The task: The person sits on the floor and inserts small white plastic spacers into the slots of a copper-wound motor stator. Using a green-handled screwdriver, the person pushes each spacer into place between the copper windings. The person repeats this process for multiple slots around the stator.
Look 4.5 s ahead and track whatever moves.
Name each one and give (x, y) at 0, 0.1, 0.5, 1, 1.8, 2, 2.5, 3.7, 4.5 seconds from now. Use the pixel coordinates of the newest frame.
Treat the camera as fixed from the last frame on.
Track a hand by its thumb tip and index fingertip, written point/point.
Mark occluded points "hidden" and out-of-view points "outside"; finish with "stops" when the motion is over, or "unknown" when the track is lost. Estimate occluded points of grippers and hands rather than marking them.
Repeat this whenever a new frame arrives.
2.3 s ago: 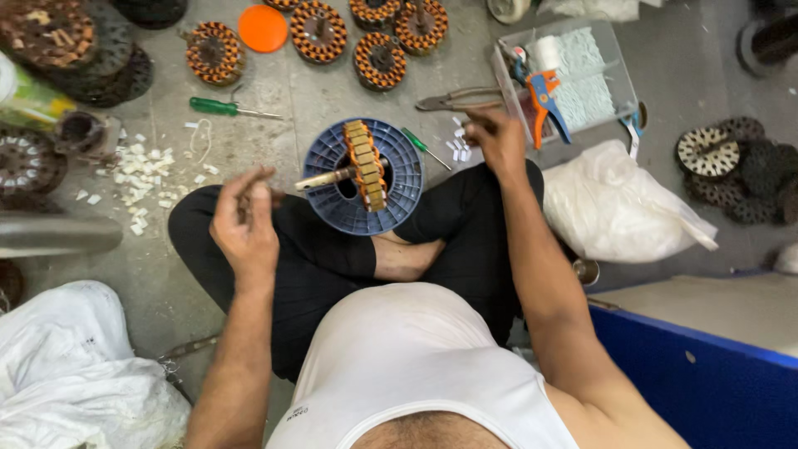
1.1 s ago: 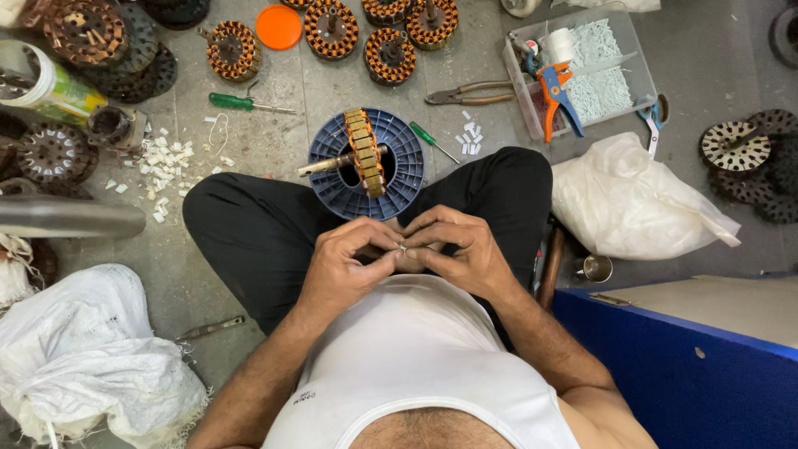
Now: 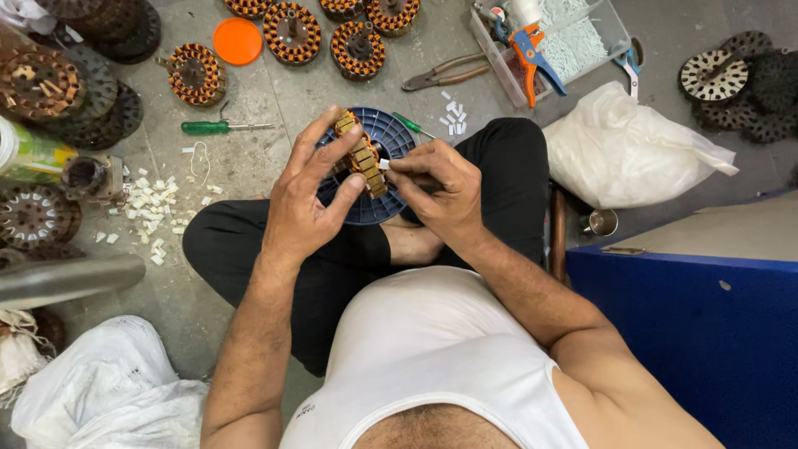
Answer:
copper-wound motor stator with shaft: (362, 155) (360, 155) (357, 155) (355, 155) (352, 160) (352, 161) (350, 163) (343, 161) (344, 169)
green-handled screwdriver: (415, 126) (415, 126) (415, 126) (415, 126) hidden hidden hidden hidden (438, 123)
left hand: (363, 180)/(358, 132) (359, 179)/(356, 131) (358, 180)/(355, 137) (357, 181)/(351, 136) (354, 188)/(348, 140) (355, 191)/(347, 142) (353, 191)/(349, 143) (366, 208)/(341, 139) (342, 172)/(338, 143)
right hand: (392, 175)/(396, 162) (390, 175)/(394, 163) (384, 176)/(387, 167) (383, 175)/(383, 162) (384, 166)/(380, 153) (381, 169)/(378, 159) (373, 173)/(376, 163) (433, 134)/(432, 120) (413, 144)/(430, 115)

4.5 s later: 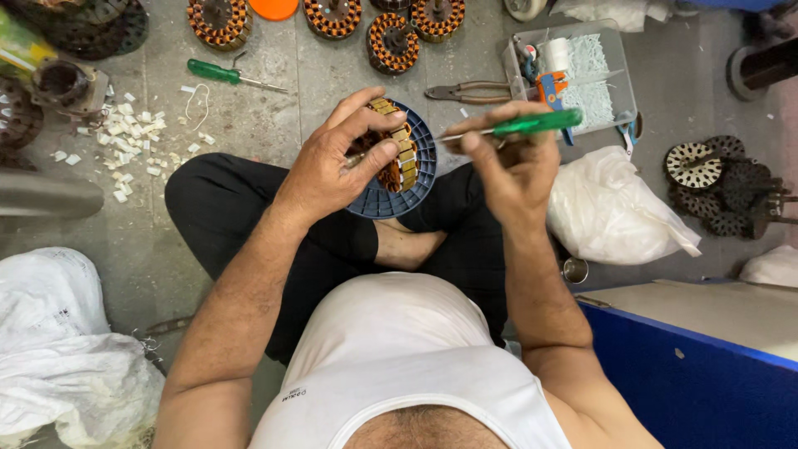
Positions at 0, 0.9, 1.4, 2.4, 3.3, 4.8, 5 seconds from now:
green-handled screwdriver: (511, 127) (454, 157) (440, 164) (471, 145) (476, 155) (470, 148) (465, 152)
right hand: (470, 141)/(497, 118) (422, 158)/(438, 139) (414, 164)/(418, 149) (434, 157)/(453, 141) (436, 164)/(455, 155) (435, 159)/(455, 145) (430, 162)/(448, 150)

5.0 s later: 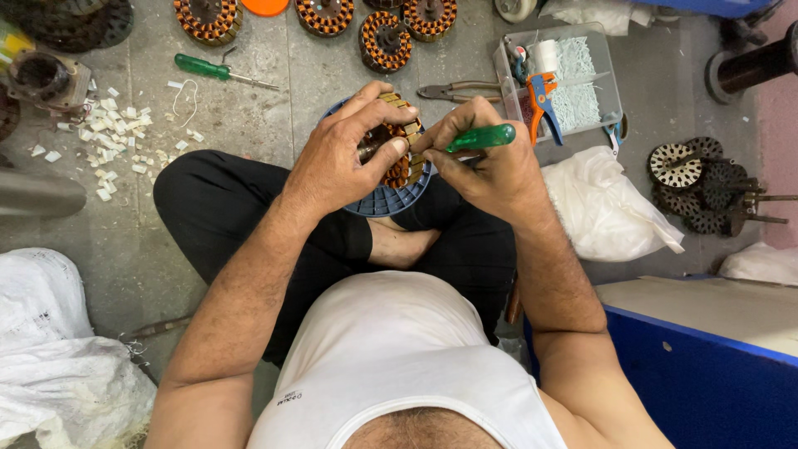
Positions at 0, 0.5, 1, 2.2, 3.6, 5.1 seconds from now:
copper-wound motor stator with shaft: (397, 142) (398, 139) (402, 149) (408, 157) (379, 140) (378, 143)
green-handled screwdriver: (464, 142) (441, 142) (502, 160) (492, 216) (451, 184) (439, 195)
left hand: (403, 147)/(410, 114) (402, 145)/(411, 112) (419, 195)/(413, 124) (428, 203)/(429, 150) (393, 191)/(376, 115) (376, 184)/(384, 133)
right hand: (431, 152)/(450, 139) (421, 151)/(433, 129) (455, 167)/(487, 150) (449, 203)/(468, 204) (419, 171)/(423, 156) (397, 185)/(399, 171)

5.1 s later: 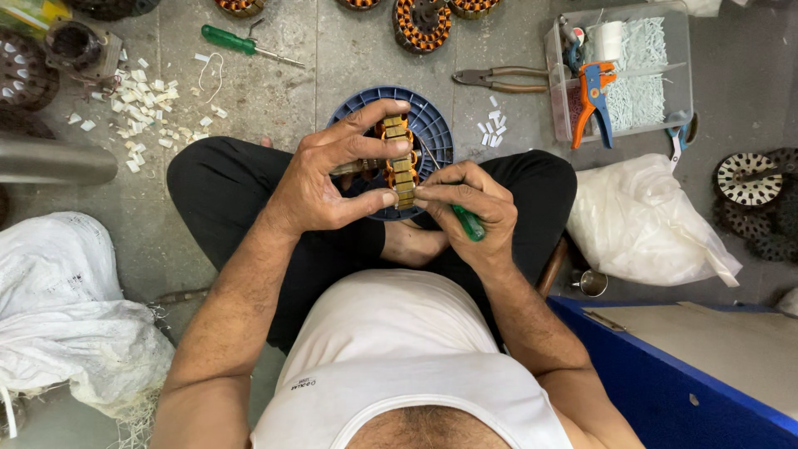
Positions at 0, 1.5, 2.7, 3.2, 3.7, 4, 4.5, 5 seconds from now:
green-handled screwdriver: (461, 216) (454, 239) (474, 225) (494, 196) (465, 203) (479, 179) (487, 168) (474, 210)
left hand: (394, 200)/(404, 150) (392, 193)/(404, 147) (391, 189)/(403, 150) (385, 181)/(406, 124) (387, 174)/(407, 124) (385, 174)/(405, 128) (383, 172)/(405, 126) (378, 175)/(401, 132)
right hand: (417, 201)/(419, 188) (419, 217)/(440, 216) (435, 196)/(463, 192) (452, 186)/(490, 174) (429, 185)/(457, 181) (428, 173)/(466, 161) (435, 171)/(474, 156) (424, 182)/(448, 189)

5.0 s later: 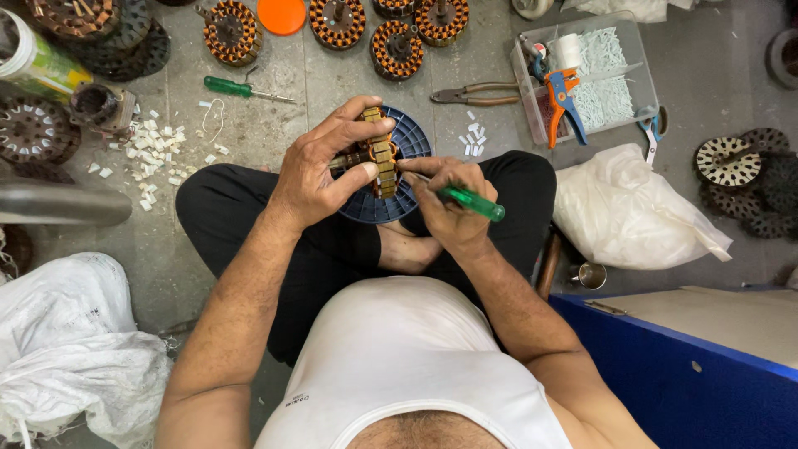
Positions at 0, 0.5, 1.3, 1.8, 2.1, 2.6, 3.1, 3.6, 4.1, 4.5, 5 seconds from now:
green-handled screwdriver: (459, 196) hidden (295, 201) (344, 177) (373, 174) (392, 185) (449, 104) (486, 84) (530, 123) (454, 188) (437, 214)
left hand: (369, 172)/(385, 130) (375, 184)/(389, 127) (389, 191)/(373, 134) (396, 200)/(369, 148) (397, 198)/(370, 164) (399, 197)/(370, 172) (390, 192)/(361, 164) (390, 191)/(356, 158) (387, 196)/(358, 165) (397, 179)/(363, 148) (395, 184)/(369, 120)
right hand: (411, 175)/(434, 178) (422, 171)/(447, 164) (378, 180)/(362, 153) (411, 154)/(426, 131) (410, 154)/(429, 135) (409, 158)/(432, 149) (420, 148)/(446, 112) (413, 147)/(439, 112) (417, 152)/(445, 129) (468, 221)/(462, 182) (478, 151)/(484, 136)

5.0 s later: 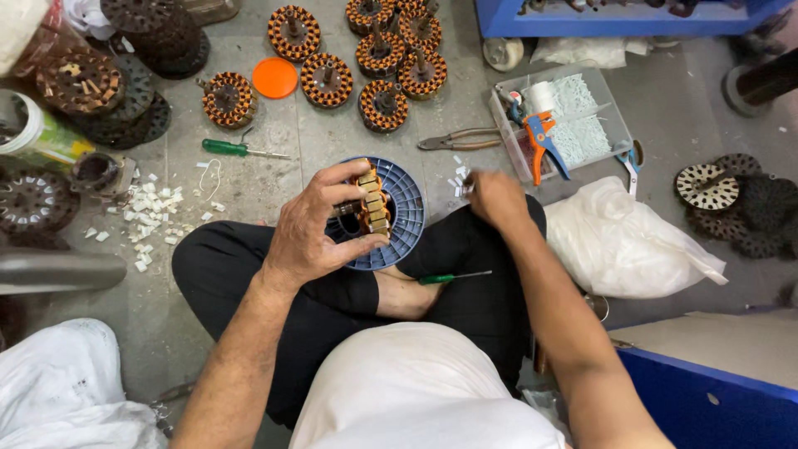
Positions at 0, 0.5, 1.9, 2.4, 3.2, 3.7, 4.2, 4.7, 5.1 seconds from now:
small white plastic spacer: hidden hidden (401, 270) (397, 247) (391, 213) stops
left hand: (386, 244)/(359, 190) (384, 250)/(356, 189) (400, 279)/(396, 265) (393, 286)/(390, 278) (369, 222)/(367, 183) (367, 224)/(365, 184) (366, 224)/(366, 187) stops
right hand: (464, 199)/(468, 185) (465, 180)/(466, 170) (415, 274)/(413, 261) (410, 284)/(410, 276) (396, 225)/(399, 206) stops

